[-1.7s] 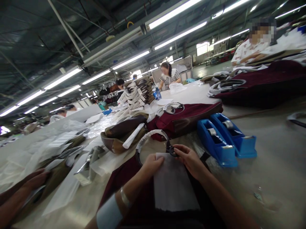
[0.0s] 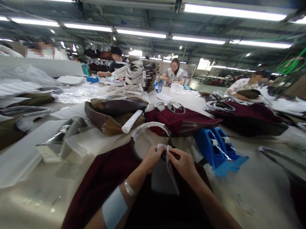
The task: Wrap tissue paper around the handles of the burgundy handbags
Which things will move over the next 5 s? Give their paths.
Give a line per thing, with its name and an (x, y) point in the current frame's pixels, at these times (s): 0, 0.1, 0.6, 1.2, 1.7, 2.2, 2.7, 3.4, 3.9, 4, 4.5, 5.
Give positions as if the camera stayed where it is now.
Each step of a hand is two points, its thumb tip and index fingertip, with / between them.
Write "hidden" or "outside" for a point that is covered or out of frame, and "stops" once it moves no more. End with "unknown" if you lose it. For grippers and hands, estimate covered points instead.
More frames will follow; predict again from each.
white tissue paper sheet: (164, 170) (162, 169) (157, 169) (157, 169) (156, 160) (156, 162) (161, 165) (162, 168) (163, 169) (161, 168) stops
left hand: (167, 146)/(169, 151) (166, 145)/(168, 152) (166, 149)/(168, 151) (165, 150)/(164, 149) (169, 150)/(171, 148) (168, 155)/(173, 150) (170, 149)/(168, 149) (172, 152)/(168, 152) (171, 154)/(167, 153) stops
right hand: (169, 153)/(167, 152) (167, 152)/(165, 153) (168, 149)/(167, 153) (168, 149)/(168, 154) (172, 149)/(170, 154) (174, 149)/(169, 152) (174, 149)/(170, 151) (173, 150)/(168, 151) (180, 151)/(175, 152) (203, 150)/(198, 145) (227, 150)/(224, 154) (238, 169)/(232, 170)

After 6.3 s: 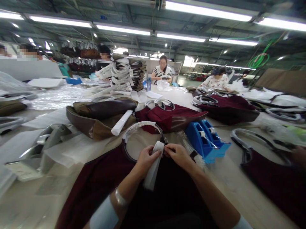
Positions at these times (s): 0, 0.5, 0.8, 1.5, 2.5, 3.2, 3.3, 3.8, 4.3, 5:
left hand: (163, 151)/(161, 150) (163, 151)/(161, 150) (164, 151)/(161, 150) (163, 149)/(156, 142) (160, 166)/(159, 161) (159, 167)/(157, 160) stops
right hand: (165, 148)/(162, 152) (164, 150)/(161, 151) (164, 150)/(162, 153) (160, 164)/(159, 168) (158, 166)/(156, 169) (214, 141)/(212, 143) (218, 141)/(216, 142) (220, 157)/(218, 159) (175, 162)/(172, 164) (159, 167)/(154, 165)

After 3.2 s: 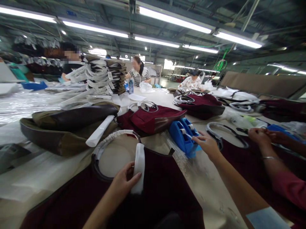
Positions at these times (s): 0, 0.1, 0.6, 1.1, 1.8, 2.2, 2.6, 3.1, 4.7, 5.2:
burgundy handbag with ring handles: (120, 198) (120, 198) (120, 198) (120, 198) (120, 198) (120, 198) (120, 198) (120, 198) (134, 180) (135, 166)
white tissue paper sheet: (138, 168) (138, 169) (137, 169) (138, 168) (137, 170) (137, 170) (138, 171) (139, 170) (133, 169) (151, 149)
right hand: (193, 137)/(192, 139) (196, 136)/(195, 138) (199, 151)/(198, 153) (158, 166)/(156, 168) (143, 174)/(139, 172) (143, 172)/(137, 166) (144, 171)/(137, 166) (138, 169)/(139, 156) (186, 202)/(177, 173) (234, 186)/(234, 168)

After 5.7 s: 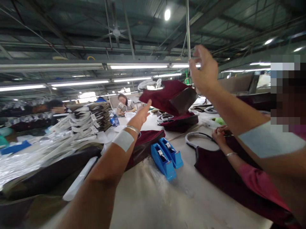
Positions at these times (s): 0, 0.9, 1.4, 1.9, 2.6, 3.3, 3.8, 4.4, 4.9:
burgundy handbag with ring handles: (168, 97) (179, 116) stops
white tissue paper sheet: (157, 84) (175, 113) stops
burgundy handbag with ring handles: (142, 144) (132, 128) (100, 194) outside outside outside stops
left hand: (153, 101)/(152, 102) (117, 125)/(113, 123) unknown
right hand: (190, 61)/(197, 49) (169, 185)/(164, 187) (161, 163)/(154, 165) (155, 211)/(153, 189) (126, 176)/(128, 174) (128, 167)/(128, 167) (124, 173)/(123, 175) (121, 178)/(119, 175) (125, 176)/(122, 172)

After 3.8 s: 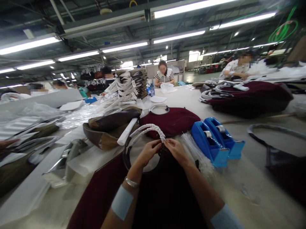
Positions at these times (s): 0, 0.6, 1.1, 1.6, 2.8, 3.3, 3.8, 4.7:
thin clear plastic loop fastener: hidden hidden hidden hidden hidden (224, 170) (256, 196) (191, 163)
left hand: (163, 144)/(165, 140) (160, 145)/(160, 142) (164, 151)/(164, 152) (168, 154)/(167, 156) (165, 153)/(165, 154) (212, 169)/(221, 170) (203, 158)/(205, 161) (181, 161)/(186, 166)
right hand: (164, 141)/(162, 142) (162, 144)/(160, 141) (164, 143)/(162, 139) (228, 176)/(225, 173) (236, 181)/(236, 182) (232, 176)/(230, 177) (278, 187)/(273, 187) (199, 170)/(196, 161)

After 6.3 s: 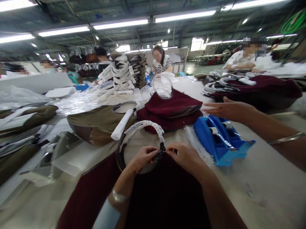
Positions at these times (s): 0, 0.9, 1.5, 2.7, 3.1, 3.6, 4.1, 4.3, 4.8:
thin clear plastic loop fastener: (165, 150) (163, 151) (159, 146) (163, 147) (162, 145) (162, 147) (161, 145) (162, 144) (164, 146)
left hand: (161, 152)/(161, 153) (157, 148)/(158, 149) (161, 146)/(161, 148) (159, 152)/(165, 150) (158, 149)/(162, 140) (160, 148)/(163, 144) (159, 145)/(161, 142) (161, 145)/(162, 142) (162, 146)/(164, 144)
right hand: (169, 151)/(167, 153) (168, 154)/(166, 151) (160, 149)/(159, 149) (166, 150)/(165, 153) (166, 148)/(164, 149) (166, 150)/(165, 152) (166, 146)/(164, 147) (166, 146)/(164, 147) (167, 148)/(164, 149)

